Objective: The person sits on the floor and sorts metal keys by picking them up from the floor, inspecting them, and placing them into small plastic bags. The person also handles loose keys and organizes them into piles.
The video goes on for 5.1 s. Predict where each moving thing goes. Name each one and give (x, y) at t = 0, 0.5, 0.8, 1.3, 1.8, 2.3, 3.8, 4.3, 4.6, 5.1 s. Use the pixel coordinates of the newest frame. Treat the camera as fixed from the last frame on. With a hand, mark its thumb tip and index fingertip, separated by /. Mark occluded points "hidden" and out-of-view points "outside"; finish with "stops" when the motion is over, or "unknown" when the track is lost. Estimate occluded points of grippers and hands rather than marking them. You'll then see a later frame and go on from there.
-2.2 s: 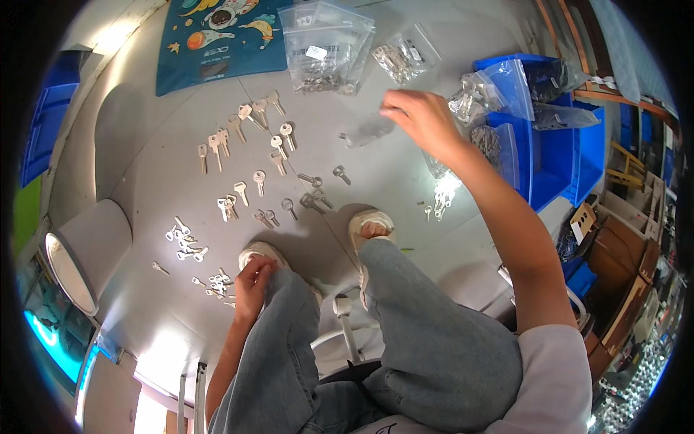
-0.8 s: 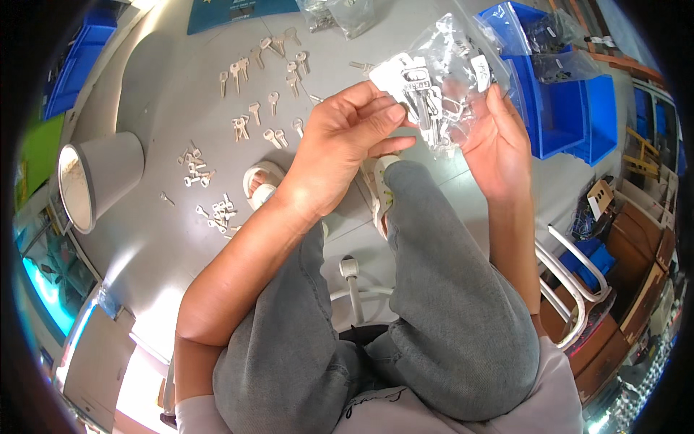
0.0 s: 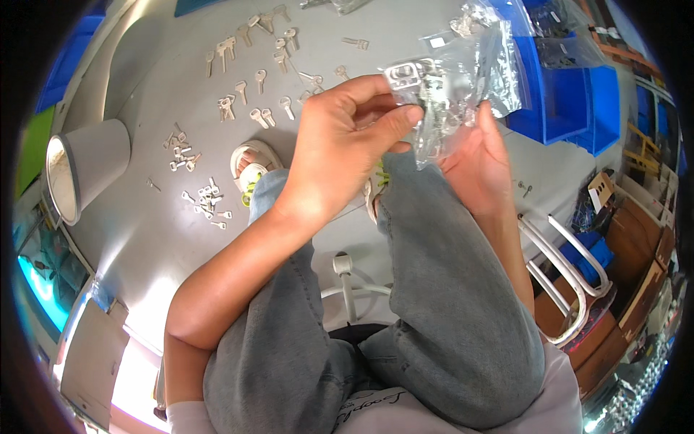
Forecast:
clear bag of square-headed keys: (439, 98) (488, 132) (506, 125) stops
empty clear bag with printed label: (449, 59) (449, 59) (449, 59) (457, 59) (451, 61) (482, 169) hidden (484, 169) stops
left hand: (414, 110)/(410, 105) (291, 164)/(296, 154) (261, 172)/(266, 162) (260, 171)/(266, 163) (251, 172)/(258, 164) (241, 195)/(245, 188) (219, 188)/(201, 182) (231, 197)/(218, 179) (229, 199)/(215, 178) (286, 175)/(287, 146)
right hand: (483, 102)/(438, 87) (485, 142)/(479, 137) (517, 130)/(514, 128) (472, 95)/(478, 90) (460, 78)/(467, 76) (489, 193)/(491, 193) (443, 182)/(445, 177) (440, 180)/(443, 173) (439, 49)/(434, 32) outside

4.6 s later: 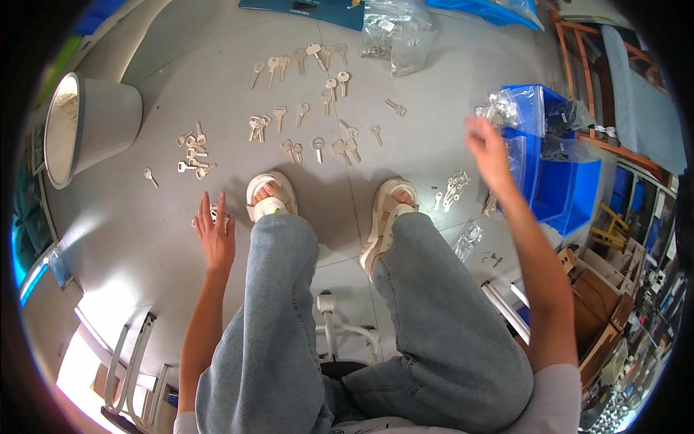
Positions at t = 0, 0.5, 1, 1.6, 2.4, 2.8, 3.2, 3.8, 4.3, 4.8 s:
clear key bag with handwritten number label: (411, 51) (410, 54) (434, 63) (425, 56) (433, 53) stops
red-striped zip bag of keys: hidden hidden hidden hidden (470, 88) (461, 78) (458, 73) (458, 73) (458, 73) (468, 74)
white-labelled bag of round-headed keys: (380, 35) (380, 35) (380, 35) (380, 35) (479, 92) (462, 83) (476, 116) (494, 109) stops
left hand: (230, 220)/(223, 195) (304, 216)/(314, 190) unknown
right hand: (468, 138)/(468, 121) (420, 52)/(415, 41) (447, 55)/(447, 53) (424, 33)/(424, 27) (483, 97)/(479, 92) (482, 75)/(479, 72) (496, 134)/(492, 129) (506, 125)/(502, 123) (482, 85)/(484, 79) (465, 85)/(465, 87)

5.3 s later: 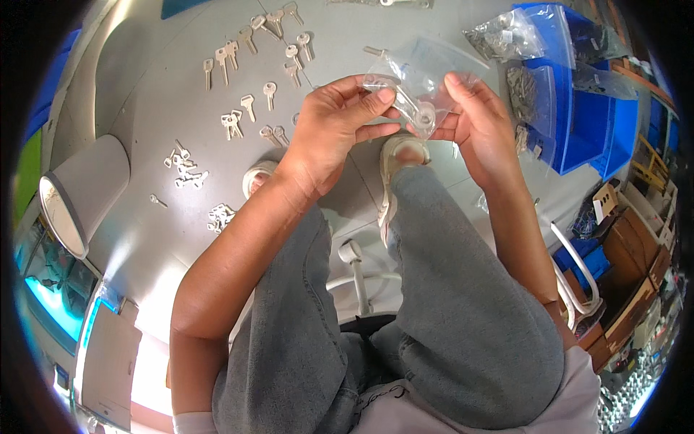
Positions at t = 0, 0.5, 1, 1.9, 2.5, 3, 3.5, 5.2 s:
red-striped zip bag of keys: (423, 85) (415, 65) (390, 70) (390, 127) (340, 138) (343, 119) (322, 112) (332, 105)
white-labelled bag of round-headed keys: (499, 38) (499, 38) (499, 38) (499, 38) (499, 39) (480, 56) (454, 53) (482, 39)
left hand: (391, 93)/(396, 88) (389, 99)/(389, 86) (411, 123)/(406, 104) (433, 147)/(411, 121) (382, 145)/(370, 133) (396, 119)/(382, 103) (396, 109)/(378, 83) (416, 117)/(395, 86)
right hand: (454, 76)/(434, 81) (453, 105)/(444, 87) (469, 92)/(455, 79) (449, 86)/(433, 83) (496, 55)/(505, 57) (518, 76)/(478, 54) (503, 71)/(444, 46) (532, 79)/(474, 38)

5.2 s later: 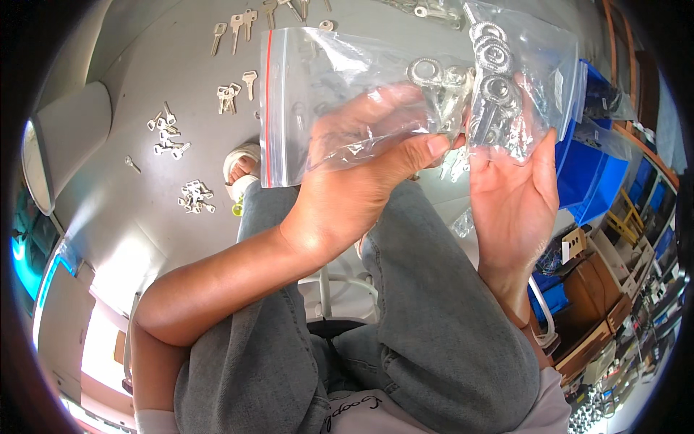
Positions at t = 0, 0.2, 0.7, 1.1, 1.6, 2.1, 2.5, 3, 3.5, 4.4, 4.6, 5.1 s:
red-striped zip bag of keys: (363, 106) (361, 108) (274, 135) (258, 163) (331, 205) (331, 216) (324, 226) (332, 222) (343, 227) (359, 237) (364, 234) (374, 229)
white-labelled bag of round-headed keys: (518, 81) (519, 82) (436, 141) (386, 162) (380, 190) stops
left hand: (446, 143)/(425, 103) (440, 146)/(421, 108) (274, 148)/(283, 132) (263, 173)/(270, 165) (320, 219)/(320, 212) (333, 244)/(314, 239) (333, 246)/(319, 254) (322, 215)/(336, 188) (320, 221)/(344, 176) (320, 220)/(313, 203) (317, 226)/(301, 216) (328, 242)/(345, 233)
right hand: (556, 134)/(514, 79) (558, 138)/(514, 79) (437, 162)/(430, 157) (407, 184)/(412, 184) (330, 220)/(336, 213) (331, 234)/(335, 237) (338, 246)/(345, 245) (351, 244)/(360, 242) (405, 220)/(385, 211) (404, 241)/(413, 221) (405, 229)/(410, 208) (403, 233)/(409, 203)

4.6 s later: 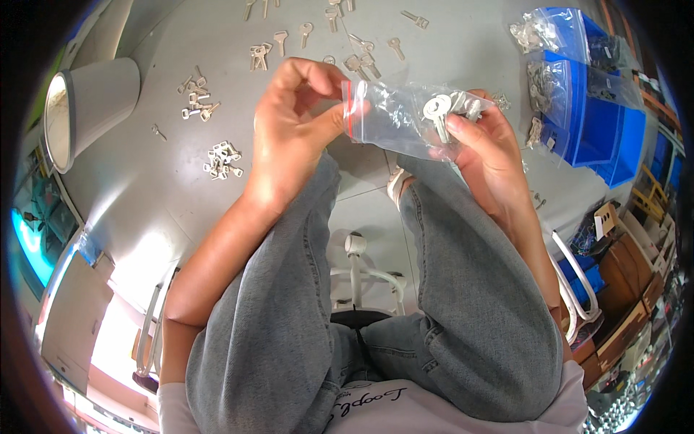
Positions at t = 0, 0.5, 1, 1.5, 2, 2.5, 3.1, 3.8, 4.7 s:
red-striped zip bag of keys: (412, 119) (421, 114) (410, 117) (405, 113) (395, 125) (358, 176) (309, 134) (356, 112) (358, 117)
left hand: (362, 105)/(344, 94) (373, 129)/(392, 113) (384, 119)/(393, 111) (394, 121)/(391, 107) (380, 154)/(388, 145) (337, 180)/(340, 171) (281, 134)/(280, 136) (379, 146)/(372, 143) (380, 150)/(375, 149)
right hand: (453, 114)/(454, 102) (452, 118)/(451, 97) (443, 121)/(458, 107) (435, 120)/(451, 108) (413, 125)/(408, 89) (368, 170)/(364, 163) (443, 124)/(447, 120) (376, 157)/(378, 145) (392, 148)/(393, 155)

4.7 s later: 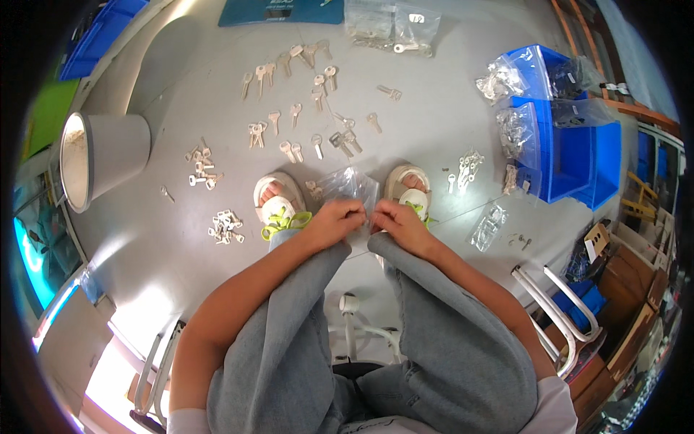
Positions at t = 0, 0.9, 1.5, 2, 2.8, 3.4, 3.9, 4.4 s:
red-striped zip bag of keys: (345, 189) (331, 187) (308, 192) stops
white-labelled bag of round-headed keys: hidden (382, 194) (377, 195) (372, 195) (375, 207) (393, 181) (388, 177) (387, 179)
left hand: (365, 217)/(361, 216) (304, 203)/(314, 197) (294, 216)/(306, 210) (365, 223)/(354, 213) (361, 213)/(357, 216) (358, 219)/(357, 217) (361, 219)/(361, 218) (349, 222)/(351, 221)
right hand: (376, 214)/(378, 220) (386, 212)/(387, 219) (386, 208)/(387, 215) (386, 210)/(389, 216) (412, 207)/(412, 213) (416, 200)/(412, 195) (399, 194)/(389, 188) (377, 189)/(388, 187)

